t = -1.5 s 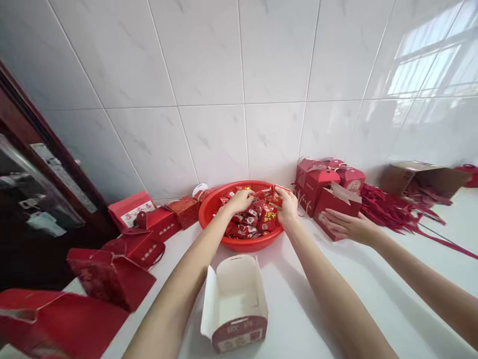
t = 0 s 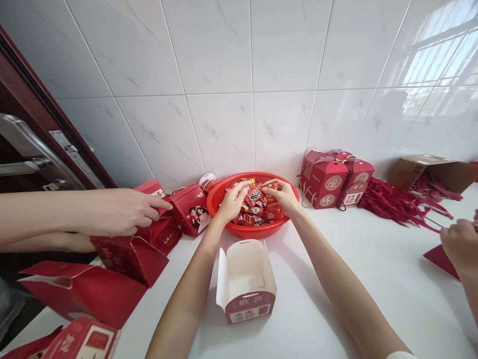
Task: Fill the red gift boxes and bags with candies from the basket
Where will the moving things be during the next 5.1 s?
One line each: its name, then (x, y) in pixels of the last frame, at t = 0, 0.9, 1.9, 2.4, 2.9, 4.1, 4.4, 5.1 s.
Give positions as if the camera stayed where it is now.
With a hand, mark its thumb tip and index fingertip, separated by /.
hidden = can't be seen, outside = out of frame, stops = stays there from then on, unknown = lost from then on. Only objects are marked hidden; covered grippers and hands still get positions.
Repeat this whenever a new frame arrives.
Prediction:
red gift box with white interior: (247, 285) (271, 291) (273, 291) (271, 289) (268, 282) (271, 287) (273, 290) (340, 211)
handful of red wrapped candies: (272, 191) (264, 234) (267, 286) (264, 282) hidden hidden hidden hidden
left hand: (247, 189)/(254, 184) (243, 264)/(254, 255) (249, 270)/(265, 253) unknown
right hand: (261, 189)/(264, 187) (263, 245)/(257, 251) (267, 256)/(247, 260) (342, 270)/(327, 262) (415, 249)/(385, 249) (266, 285)/(265, 256) (263, 290)/(267, 256) (327, 199)/(341, 194)

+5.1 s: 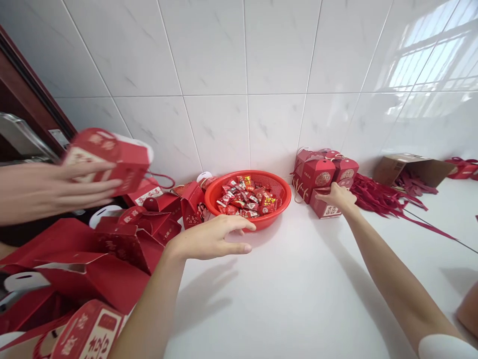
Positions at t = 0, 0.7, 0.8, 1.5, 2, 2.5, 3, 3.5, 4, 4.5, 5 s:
red gift bag with cartoon couple: (193, 205) (193, 205) (197, 208) (240, 237) (278, 258) (269, 253) (271, 255) stops
left hand: (253, 247)/(256, 232) (192, 192)/(190, 182) (190, 195)/(187, 184) (239, 204)/(245, 193) (283, 233)/(284, 201) (257, 225)/(260, 232) (258, 237)/(263, 244) (245, 219)/(246, 219) (245, 223)/(248, 222) (251, 194)/(251, 186) (244, 181)/(249, 182)
right hand: (316, 194)/(329, 189) (304, 185)/(315, 178) (299, 183)/(307, 177) (248, 194)/(255, 211) (275, 224)/(277, 227) (273, 221)/(270, 223) (258, 212)/(257, 212) (257, 222)/(255, 218) (252, 209)/(250, 205) (253, 199)/(246, 192) (248, 194)/(251, 197)

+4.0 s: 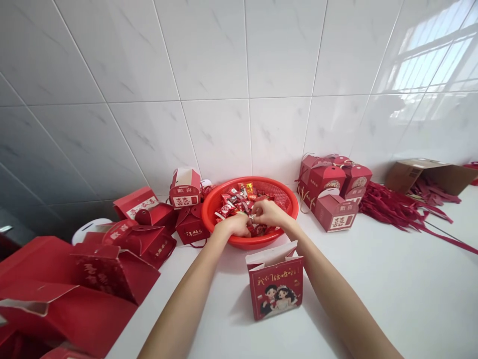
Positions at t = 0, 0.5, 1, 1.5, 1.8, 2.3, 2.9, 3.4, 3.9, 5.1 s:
handful of red wrapped candies: hidden hidden (254, 202) (262, 191) (265, 192) (266, 194) (266, 194) (267, 190) (267, 192) (264, 195)
left hand: (247, 237)/(250, 235) (253, 204)/(253, 195) (246, 190)/(251, 190) (254, 235)/(257, 232) (252, 213)/(253, 212) (244, 213)/(253, 211) (239, 233)/(243, 216) (241, 233)/(249, 214) (240, 196)/(245, 200) unknown
right hand: (255, 221)/(252, 217) (256, 210)/(248, 202) (250, 205)/(253, 208) (260, 187)/(264, 192) (264, 182)/(265, 190) (263, 186)/(265, 189) (263, 185)/(267, 191) (265, 184)/(267, 190) (265, 185)/(267, 190) (261, 187)/(265, 192)

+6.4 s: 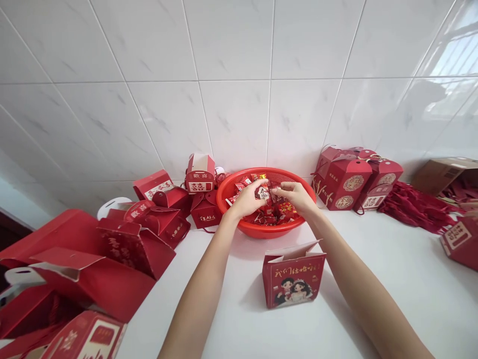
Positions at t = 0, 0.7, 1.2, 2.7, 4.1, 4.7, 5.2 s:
handful of red wrapped candies: (276, 191) (282, 188) (282, 188) (282, 189) (290, 187) (288, 187) (293, 186)
left hand: (266, 199)/(270, 179) (265, 226)/(269, 213) (260, 225)/(273, 216) (257, 222)/(261, 213) (270, 223)/(276, 217) (273, 193)/(271, 202) (284, 219)/(281, 222)
right hand: (270, 190)/(275, 193) (278, 181)/(280, 186) (277, 183)/(282, 187) (276, 184)/(281, 188) (282, 177)/(287, 181) (282, 178)/(285, 180) (286, 176)/(291, 177)

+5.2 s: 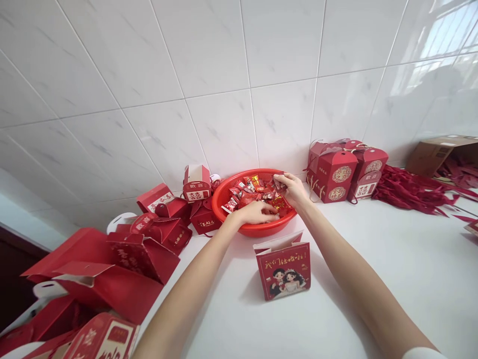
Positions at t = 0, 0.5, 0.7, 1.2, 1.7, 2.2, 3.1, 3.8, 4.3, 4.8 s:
handful of red wrapped candies: (279, 184) (280, 184) (280, 183) (278, 187) (273, 192) (274, 194) (276, 185) (307, 172) (312, 179) (288, 213)
left hand: (276, 217)/(274, 220) (266, 221)/(270, 217) (260, 210)/(262, 205) (262, 194)/(260, 184) (261, 187)/(257, 177) (264, 186)/(260, 182) (262, 187)/(266, 184) unknown
right hand: (271, 176)/(277, 177) (274, 175)/(279, 175) (275, 176)/(280, 175) (272, 178)/(278, 179) (262, 186)/(266, 188) (263, 184)/(270, 186) (269, 171)/(275, 177) (299, 154)/(303, 158) (299, 171)/(296, 172) (272, 220)/(271, 221)

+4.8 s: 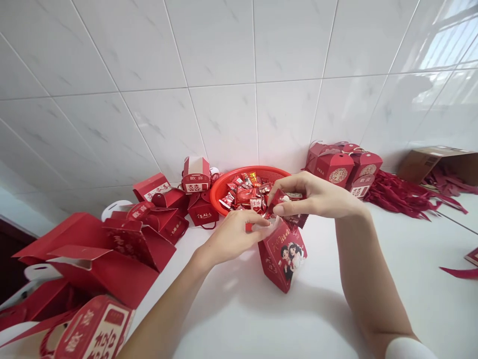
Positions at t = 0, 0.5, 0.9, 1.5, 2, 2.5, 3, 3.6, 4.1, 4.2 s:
red gift bag with cartoon couple: (283, 253) (278, 244) (277, 244) (277, 244) (278, 242) (280, 241) (279, 241) (338, 214) (350, 201) (350, 201)
handful of red wrapped candies: (289, 207) (281, 208) (280, 205) (278, 194) hidden hidden hidden hidden hidden hidden
left hand: (273, 229)/(275, 231) (263, 243)/(269, 229) (261, 243)/(269, 216) (263, 242)/(271, 216) (266, 236)/(272, 218) (261, 230)/(278, 215) (262, 230)/(270, 234) (231, 192)/(233, 186) (202, 176)/(201, 169) (198, 169)/(197, 164)
right hand: (274, 213)/(272, 214) (269, 215)/(266, 216) (267, 209)/(261, 206) (263, 208)/(260, 201) (269, 215)/(256, 208) (291, 218)/(275, 197) (284, 218)/(291, 219) (338, 196)/(358, 201) (351, 176)/(356, 180) (346, 171)/(348, 171)

